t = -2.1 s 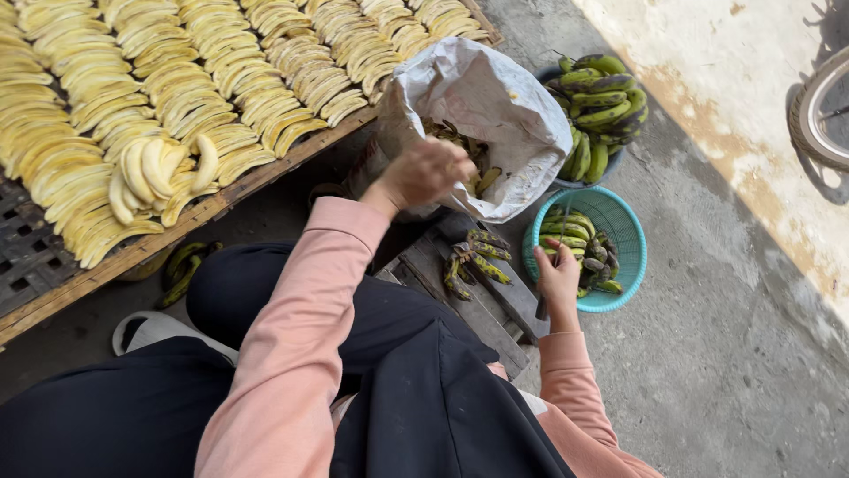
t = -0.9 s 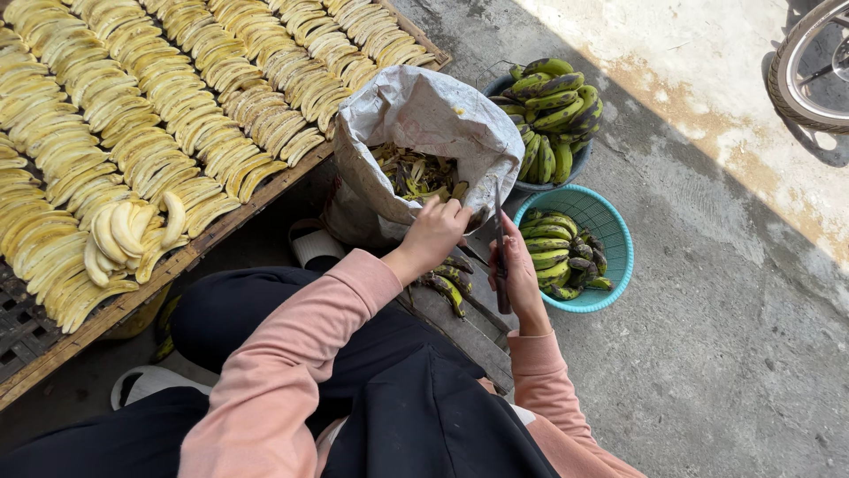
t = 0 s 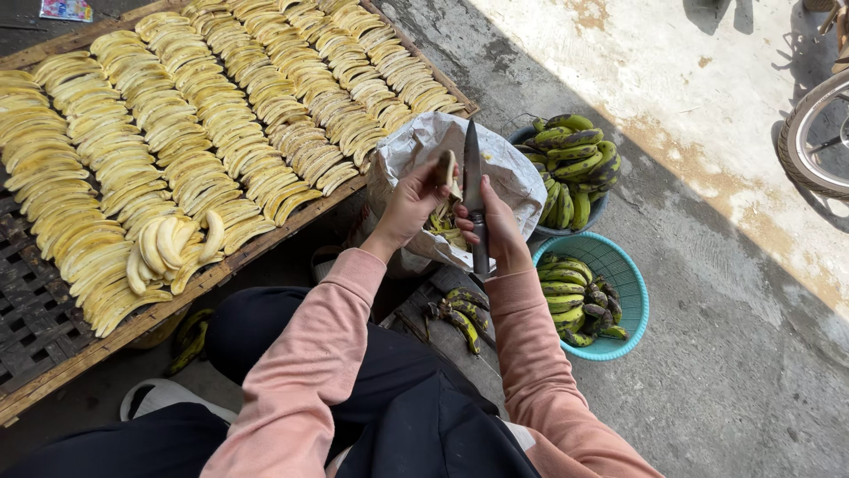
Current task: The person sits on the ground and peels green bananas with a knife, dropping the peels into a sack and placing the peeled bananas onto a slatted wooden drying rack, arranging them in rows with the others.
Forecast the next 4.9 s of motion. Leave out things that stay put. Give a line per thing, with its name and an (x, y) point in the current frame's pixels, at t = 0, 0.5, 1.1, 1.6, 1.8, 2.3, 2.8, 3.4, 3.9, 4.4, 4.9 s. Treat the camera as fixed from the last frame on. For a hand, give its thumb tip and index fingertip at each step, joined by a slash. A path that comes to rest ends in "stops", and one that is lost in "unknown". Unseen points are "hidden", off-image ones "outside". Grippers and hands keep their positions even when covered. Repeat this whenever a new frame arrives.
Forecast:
kitchen knife with dark handle: (475, 199) (471, 171) (498, 157) (456, 136) (479, 153) (462, 169) (542, 141) (394, 188) (379, 185) (375, 184) (333, 172)
small green banana: (447, 173) (426, 161) (429, 169) (427, 159) (413, 161) (418, 164) (416, 142) (370, 155) (366, 159) (358, 175) (298, 200)
left hand: (447, 187)/(451, 160) (426, 163)/(426, 147) (428, 167)/(437, 157) (436, 168)/(435, 151) (401, 152)/(402, 148) (430, 163)/(411, 156) (405, 138)/(394, 121) (337, 126)/(354, 124) (335, 126)/(352, 125) (351, 155)/(356, 152) (306, 162)/(308, 159)
right hand: (488, 178)/(464, 191) (449, 183)/(452, 166) (487, 146)/(487, 135) (439, 149)/(439, 150) (460, 153)/(458, 154) (439, 185)/(446, 168) (521, 149)/(520, 154) (407, 209)/(400, 174) (394, 200)/(385, 165) (375, 200)/(369, 163) (348, 179)/(314, 132)

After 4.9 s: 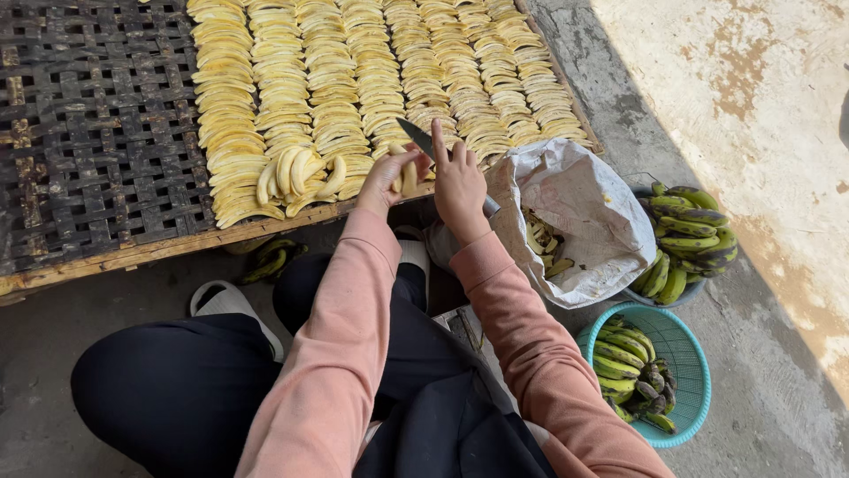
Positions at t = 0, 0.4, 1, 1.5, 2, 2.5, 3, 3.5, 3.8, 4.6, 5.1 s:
kitchen knife with dark handle: (440, 159) (552, 248) (551, 398) (566, 386) (526, 340) (576, 364) (572, 278) (572, 207) (578, 224) (574, 214) (600, 209)
small green banana: (405, 173) (325, 159) stops
small green banana with dark patches: (516, 325) (516, 325) (516, 325) (525, 333) (535, 342) (546, 351) (550, 240) (569, 210) (564, 187) (539, 184) (561, 205)
small green banana: (513, 350) (513, 350) (513, 350) (502, 348) (492, 345) (505, 351) (508, 337) stops
left hand: (418, 142)/(420, 140) (393, 147)/(371, 108) (477, 327)/(503, 300) (510, 315)/(531, 299) (508, 318)/(533, 306) (523, 329)/(529, 312) (562, 234)/(559, 222) (549, 208)/(563, 189) (558, 189)/(571, 172) (542, 187)/(549, 184) (546, 214)/(555, 205)
right hand: (449, 172)/(440, 118) (529, 245)/(571, 208) (544, 376)/(555, 367) (555, 371)/(563, 363) (512, 335)/(510, 332) (558, 351)/(565, 355) (567, 276)/(593, 250) (571, 217)/(579, 203) (600, 213)/(571, 215) (564, 209)/(568, 206) (591, 207)/(580, 198)

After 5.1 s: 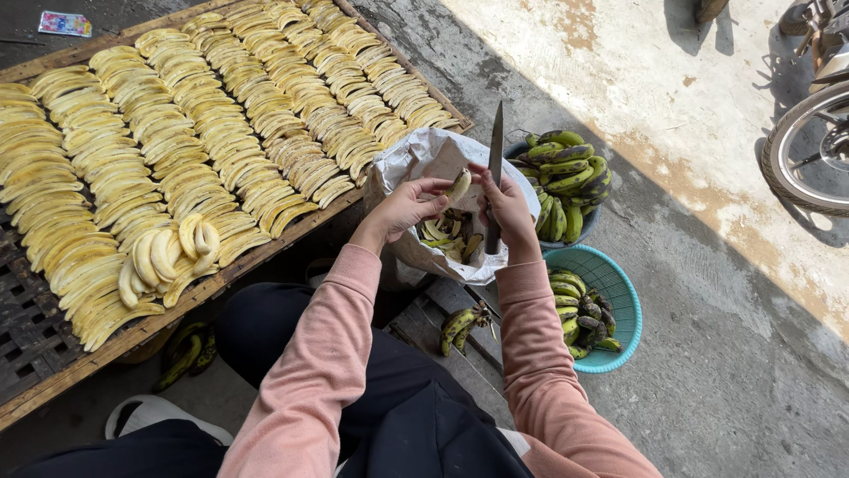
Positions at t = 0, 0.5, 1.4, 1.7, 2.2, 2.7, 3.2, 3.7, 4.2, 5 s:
kitchen knife with dark handle: (495, 175) (480, 177) (472, 177) (468, 170) (420, 211) (404, 207) (410, 195) (370, 161) (537, 260) (483, 318)
small green banana with dark patches: (459, 185) (443, 187) (423, 176) (426, 174) (401, 183) (383, 178) (392, 186) (326, 203) (193, 239) (193, 239)
left hand: (449, 199)/(455, 186) (425, 172)/(432, 164) (419, 156)/(430, 139) (422, 154)/(432, 136) (370, 145)/(384, 141) (352, 145)/(366, 143) (379, 159)/(393, 154) (345, 168)/(343, 161) (283, 174)/(256, 156) (461, 318)/(463, 294)
right hand: (486, 177)/(475, 172) (460, 181)/(450, 173) (453, 184)/(457, 168) (452, 178)/(452, 178) (431, 217)/(423, 188) (409, 219)/(402, 189) (407, 202)/(403, 170) (387, 187)/(370, 134) (511, 264)/(527, 247) (463, 317)/(462, 312)

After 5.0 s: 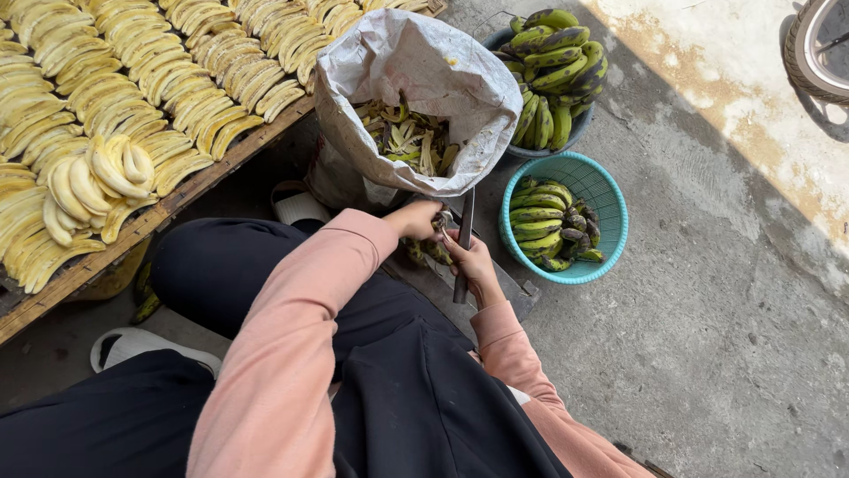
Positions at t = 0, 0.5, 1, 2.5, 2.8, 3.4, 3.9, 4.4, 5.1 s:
kitchen knife with dark handle: (464, 239) (494, 258) (517, 244) (433, 90) (429, 67) (450, 119) (453, 53) (448, 69) (483, 93)
small green banana with dark patches: (439, 248) (463, 248) (499, 237) (384, 62) (389, 70) (356, 53) (396, 62) (378, 64) (341, 69)
small green banana: (418, 250) (438, 254) hidden (394, 227) stops
small green banana with dark tip: hidden (447, 249) hidden (388, 237) stops
left hand: (443, 240)/(445, 216) (461, 222)/(457, 219) (421, 251)/(428, 230) (416, 92)/(420, 78) (412, 94)/(416, 78) (359, 55)/(360, 33) (408, 76)/(407, 54) (405, 71)/(399, 53) (328, 66)/(332, 60)
right hand: (444, 240)/(443, 234) (470, 265)/(472, 255) (519, 227)/(502, 223) (439, 107)/(446, 67) (433, 81)/(432, 72) (453, 94)/(449, 103) (429, 60)/(430, 61) (418, 89)/(426, 60) (459, 85)/(459, 78)

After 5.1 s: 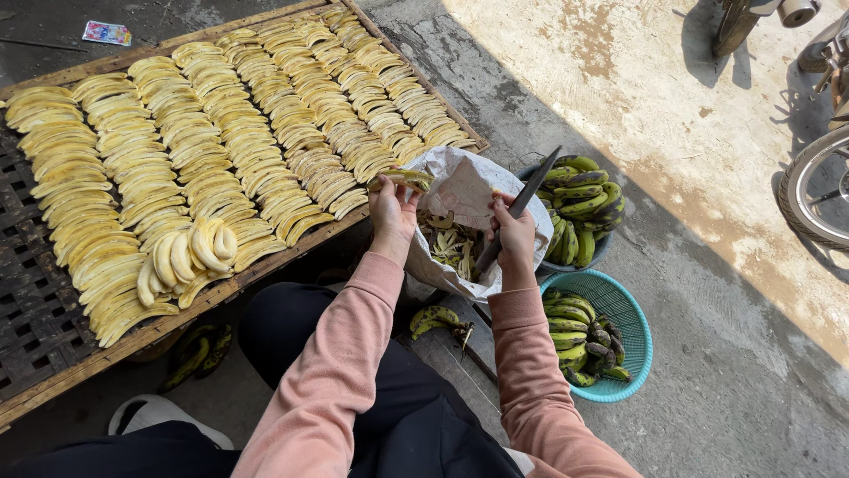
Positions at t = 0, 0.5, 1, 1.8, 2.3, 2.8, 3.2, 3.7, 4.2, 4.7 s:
kitchen knife with dark handle: (517, 207) (480, 201) (503, 221) (411, 219) (391, 221) (367, 219) (328, 202) (495, 261) (489, 344) (518, 321)
small green banana with dark patches: (402, 178) (437, 190) (430, 179) (393, 184) (374, 188) (351, 208) (290, 214) (215, 203) stops
small green banana: (431, 317) (431, 317) (431, 317) (431, 317) (431, 317) (431, 317) (431, 317) (431, 317) (451, 318) (482, 312)
small green banana with dark tip: (426, 327) (426, 327) (426, 327) (426, 327) (426, 327) (426, 327) (426, 327) (426, 327) (452, 318) (474, 311)
left hand: (387, 173)/(390, 168) (445, 190)/(437, 184) (432, 184)/(418, 158) (363, 160)/(382, 155) (344, 163)/(360, 159) (332, 186)/(343, 181) (305, 189)/(300, 185) (351, 197)/(336, 178) (431, 337)/(446, 298) (463, 314)/(480, 305)
right hand: (496, 198)/(497, 193) (468, 199)/(467, 197) (495, 223)/(511, 205) (421, 236)/(415, 200) (405, 237)/(396, 201) (361, 223)/(351, 191) (343, 213)/(319, 166) (481, 245)/(499, 215) (475, 343)/(484, 325) (504, 311)/(498, 308)

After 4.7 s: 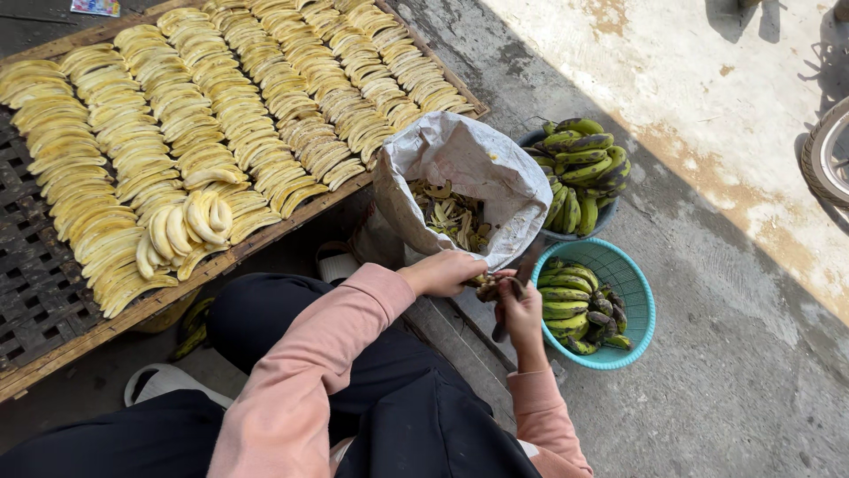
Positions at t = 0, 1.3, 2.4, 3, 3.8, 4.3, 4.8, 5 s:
kitchen knife with dark handle: (516, 289) (446, 182) (515, 127) (434, 171) (480, 210) (471, 176) (534, 175) (494, 172)
small green banana: (478, 280) (398, 159) (427, 192) (425, 164) (399, 138) (422, 155) (450, 171) (447, 157)
small green banana with dark tip: (471, 280) (316, 170) stops
left hand: (462, 284)/(478, 275) (411, 157)/(401, 143) (431, 193)/(446, 187) (442, 165)/(434, 152) (407, 144)/(400, 126) (439, 160)/(442, 160) (451, 187)/(465, 168) (449, 163)/(457, 150)
right hand: (502, 280)/(497, 277) (449, 197)/(462, 158) (514, 123)/(508, 120) (442, 194)/(453, 153) (486, 197)/(486, 181) (449, 182)/(456, 166) (527, 152)/(525, 151) (479, 173)/(476, 165)

